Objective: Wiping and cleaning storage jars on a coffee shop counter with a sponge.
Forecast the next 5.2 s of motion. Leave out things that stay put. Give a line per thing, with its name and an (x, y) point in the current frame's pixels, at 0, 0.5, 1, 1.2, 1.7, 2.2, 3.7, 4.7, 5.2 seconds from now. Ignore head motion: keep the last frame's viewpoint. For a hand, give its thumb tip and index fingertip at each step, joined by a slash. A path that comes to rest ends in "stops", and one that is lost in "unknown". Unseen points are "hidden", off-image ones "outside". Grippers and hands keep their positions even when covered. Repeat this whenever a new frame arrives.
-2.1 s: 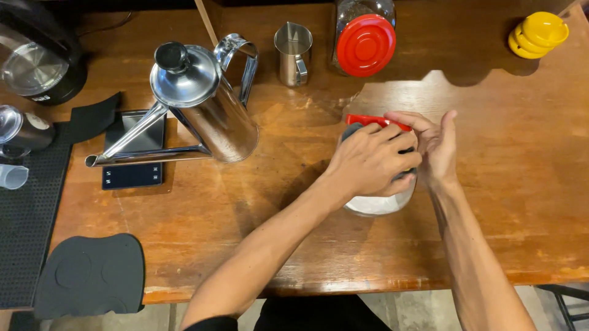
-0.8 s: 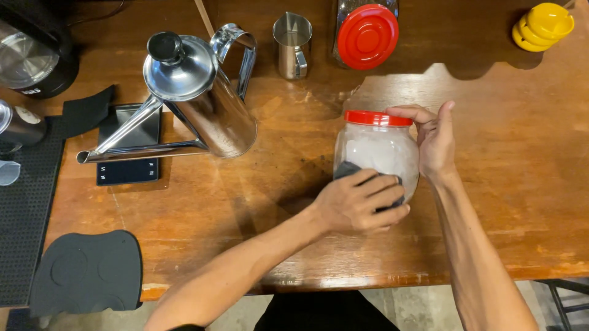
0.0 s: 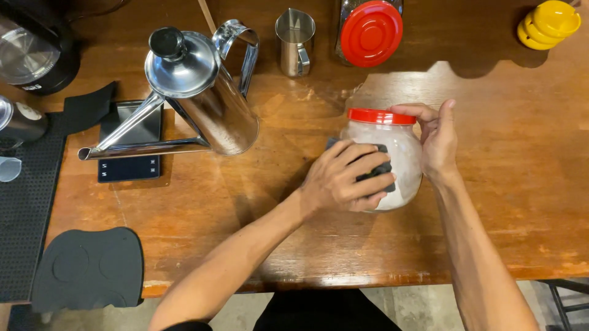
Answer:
dark gray and yellow cleaning sponge: (368, 165) (347, 198) (361, 184) (375, 169) (401, 148) (380, 138) (403, 155) (383, 180) (398, 153)
left hand: (386, 196)/(394, 179) (362, 224)/(369, 225) (380, 215)/(385, 200) (387, 186)/(392, 167) (409, 163)/(406, 138) (424, 170)/(437, 152) (418, 167)/(422, 148) (422, 215)/(414, 203) (413, 164)/(419, 145)
right hand: (449, 104)/(393, 107) (452, 104)/(394, 106) (453, 104)/(392, 105) (455, 104)/(389, 104) (470, 100)/(388, 101) (465, 97)/(384, 108) (449, 95)/(385, 104) (439, 95)/(383, 107) (409, 97)/(387, 105)

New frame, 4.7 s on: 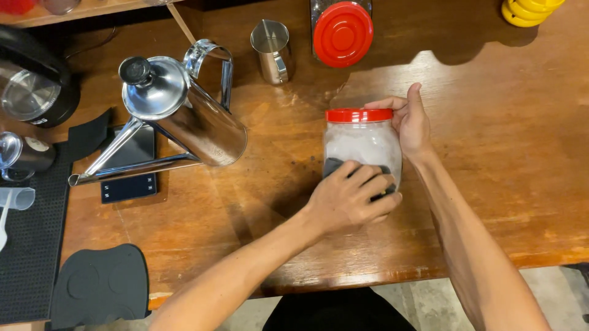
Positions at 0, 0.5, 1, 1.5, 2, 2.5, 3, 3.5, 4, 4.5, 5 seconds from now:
dark gray and yellow cleaning sponge: (359, 177) (374, 148) (332, 144) (376, 148) (362, 153) (363, 203) (360, 172) (348, 150) (344, 187) (345, 198) (360, 165)
left hand: (397, 208)/(393, 197) (390, 158)/(393, 138) (346, 146)/(344, 128) (393, 158)/(390, 138) (414, 180)/(416, 171) (397, 229)/(398, 224) (390, 203)/(392, 183) (361, 155)/(363, 135) (366, 209)/(366, 189) (365, 216)/(369, 209) (375, 178)/(374, 152)
right hand: (419, 85)/(367, 103) (388, 90)/(369, 100) (388, 89)/(370, 103) (397, 89)/(373, 103) (403, 90)/(373, 106) (400, 90)/(375, 104) (402, 90)/(376, 104) (401, 89)/(375, 104) (401, 89)/(375, 104) (399, 88)/(375, 104) (395, 86)/(371, 101)

